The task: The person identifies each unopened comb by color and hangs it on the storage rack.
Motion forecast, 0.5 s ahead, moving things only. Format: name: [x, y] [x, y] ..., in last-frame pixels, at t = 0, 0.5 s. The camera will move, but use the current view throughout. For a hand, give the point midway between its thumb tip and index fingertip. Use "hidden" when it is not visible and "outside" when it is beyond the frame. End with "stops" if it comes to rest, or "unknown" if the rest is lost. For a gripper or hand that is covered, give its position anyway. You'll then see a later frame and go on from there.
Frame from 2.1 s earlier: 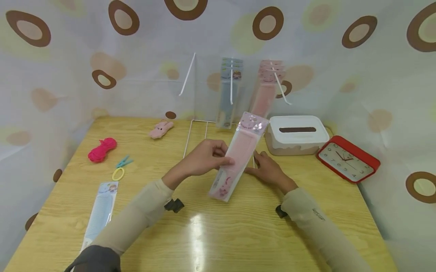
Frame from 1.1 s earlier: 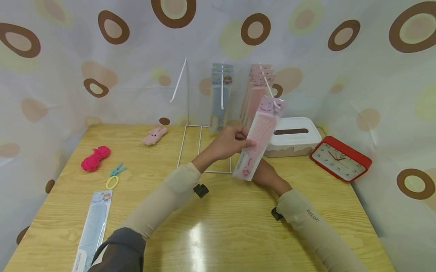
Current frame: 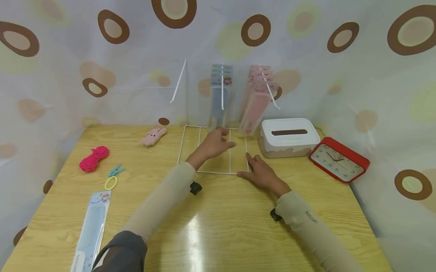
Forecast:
left hand: [237, 138] [149, 175]

